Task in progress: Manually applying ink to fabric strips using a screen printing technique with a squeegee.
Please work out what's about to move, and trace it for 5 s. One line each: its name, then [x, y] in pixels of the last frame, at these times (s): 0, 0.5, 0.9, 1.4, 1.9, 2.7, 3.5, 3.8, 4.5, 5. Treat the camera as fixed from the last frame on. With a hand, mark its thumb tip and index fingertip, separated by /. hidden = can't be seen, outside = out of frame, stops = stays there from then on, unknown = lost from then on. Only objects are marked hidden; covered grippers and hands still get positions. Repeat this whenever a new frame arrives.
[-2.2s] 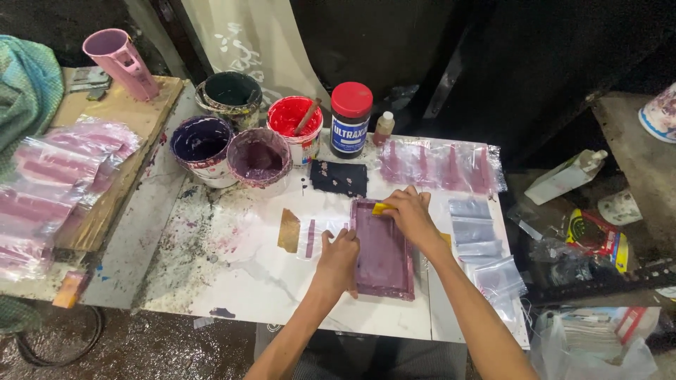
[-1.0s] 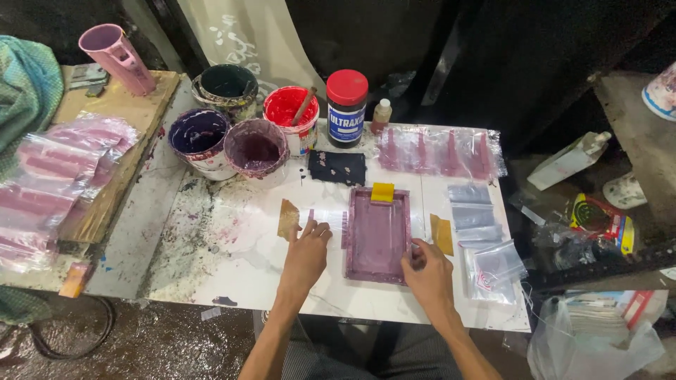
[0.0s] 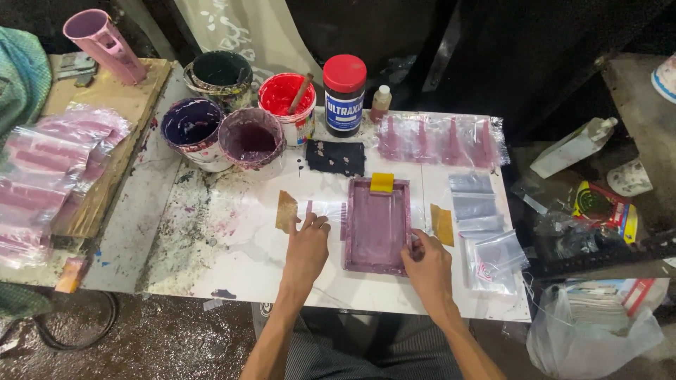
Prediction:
purple screen printing frame: [377, 227] [377, 227] [377, 226] [402, 225] [415, 230] stops
left hand: [316, 237]/[328, 231] [319, 236]/[327, 233] [320, 234]/[328, 232] [321, 234]/[329, 234] [313, 238]/[325, 244] [314, 238]/[326, 243] [313, 236]/[325, 239] stops
right hand: [407, 247]/[413, 232] [405, 247]/[414, 232] [406, 246]/[413, 231] [429, 246]/[434, 230] [450, 252]/[449, 233] stops

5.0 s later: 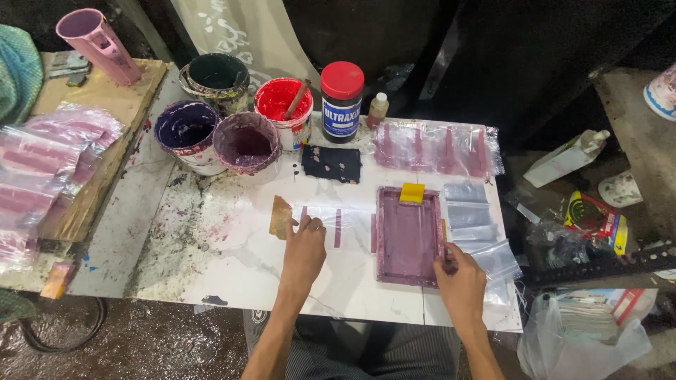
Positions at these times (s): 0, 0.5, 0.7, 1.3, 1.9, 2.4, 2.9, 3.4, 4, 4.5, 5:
yellow squeegee: [412, 192] [412, 192] [412, 192] [411, 195] [408, 219] [414, 230] [404, 200] [410, 267] [410, 199] [410, 231] [424, 246]
left hand: [308, 240]/[319, 243] [366, 250]/[369, 230] [394, 284]/[378, 232] [395, 283]/[384, 239] [398, 285]/[385, 247] stops
right hand: [439, 262]/[443, 243] [449, 249]/[450, 232] [437, 215]/[435, 203] [413, 197]/[409, 187] [415, 225]/[406, 228] [421, 233]/[413, 240] [413, 202]/[404, 206] [422, 274]/[408, 269] [415, 201]/[408, 203] [419, 237]/[412, 242] [433, 252]/[422, 256]

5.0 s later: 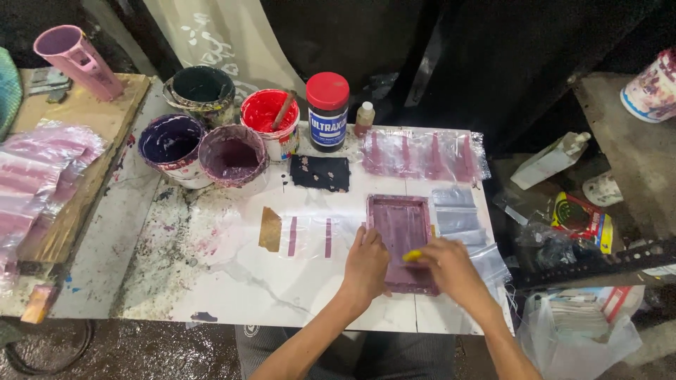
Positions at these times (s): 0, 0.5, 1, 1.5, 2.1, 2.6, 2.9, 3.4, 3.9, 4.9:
yellow squeegee: [413, 255] [393, 206] [397, 260] [405, 222] [403, 225] [412, 259] [399, 209] [398, 242] [402, 229] [400, 262]
right hand: [424, 259]/[414, 263] [400, 206]/[394, 209] [410, 265]/[396, 258] [411, 224]/[407, 227] [413, 227]/[404, 231] [420, 263]/[405, 260] [405, 211]/[400, 214] [409, 243]/[401, 248] [408, 232]/[401, 235] [414, 266]/[396, 264]

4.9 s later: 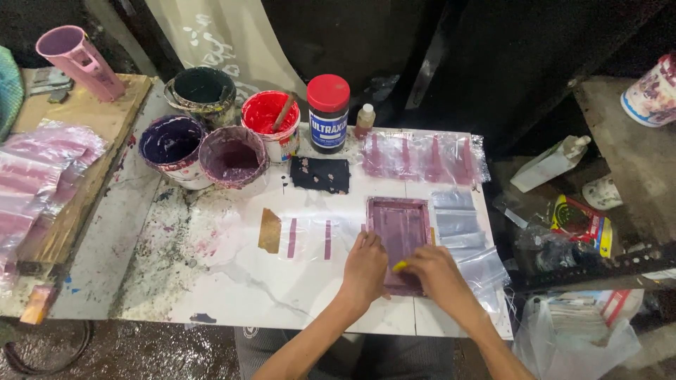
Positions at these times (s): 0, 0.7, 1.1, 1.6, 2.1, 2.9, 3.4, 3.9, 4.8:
yellow squeegee: [400, 266] [396, 214] [399, 268] [401, 222] [393, 239] [399, 212] [405, 280] [396, 212] [412, 226]
right hand: [414, 271]/[396, 268] [402, 215]/[399, 220] [411, 273]/[397, 265] [405, 226]/[400, 226] [402, 238]/[394, 242] [406, 212]/[401, 218] [415, 279]/[406, 288] [399, 213]/[395, 215] [412, 230]/[408, 230]

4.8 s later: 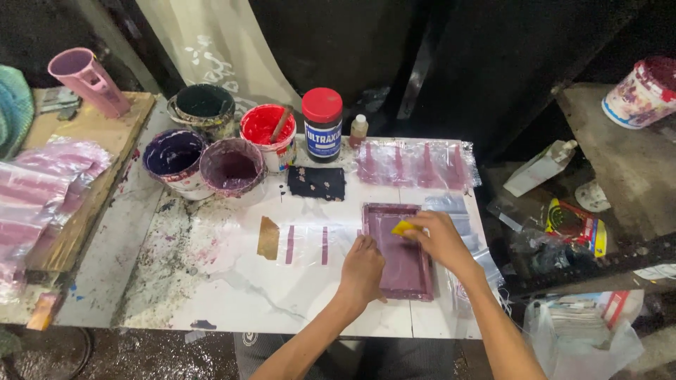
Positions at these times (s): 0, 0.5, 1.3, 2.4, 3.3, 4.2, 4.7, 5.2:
purple screen printing frame: [397, 251] [397, 252] [396, 253] [393, 251] [393, 251] [394, 250] [395, 249] [377, 240]
yellow squeegee: [405, 228] [391, 209] [244, 208] stops
left hand: [381, 303]/[373, 263] [382, 301]/[374, 265] [376, 267]/[364, 253] [339, 262]/[345, 259] [341, 259]/[345, 261] [343, 257]/[347, 260] [357, 260]/[364, 251] [345, 242]/[347, 235]
right hand: [404, 231]/[401, 231] [397, 215]/[394, 210] [438, 234]/[428, 226] [423, 265]/[428, 244] [422, 266]/[427, 245] [421, 265]/[426, 243] [423, 263]/[432, 243] [396, 253]/[405, 239]

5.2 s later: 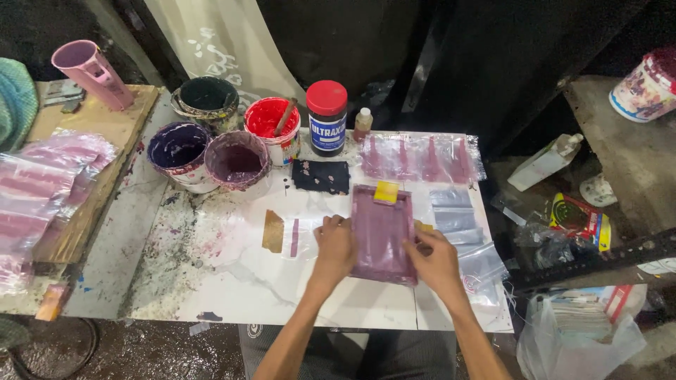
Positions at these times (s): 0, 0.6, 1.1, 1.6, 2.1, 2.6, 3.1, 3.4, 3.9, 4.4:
purple screen printing frame: [382, 234] [272, 251] [247, 252] stops
clear plastic strip with purple stripes: [309, 235] [309, 235] [309, 235] [309, 235] [309, 235] [343, 226] [345, 230] [346, 225] [349, 230] [353, 230]
left hand: [350, 236]/[352, 229] [243, 253]/[245, 250] [215, 250]/[220, 252] [247, 238]/[243, 228] [309, 239]/[313, 230] [319, 244]/[323, 232] [327, 245]/[331, 233] [334, 244]/[341, 233] [338, 208]/[345, 199] [310, 207]/[318, 204]
right hand: [402, 247]/[411, 233] [306, 251]/[299, 245] [275, 252]/[273, 246] [326, 240]/[322, 238] [410, 232]/[412, 224] [411, 229]/[409, 227] [413, 227]/[413, 228] [412, 224]/[412, 224] [415, 219]/[416, 220] [426, 214]/[427, 215]

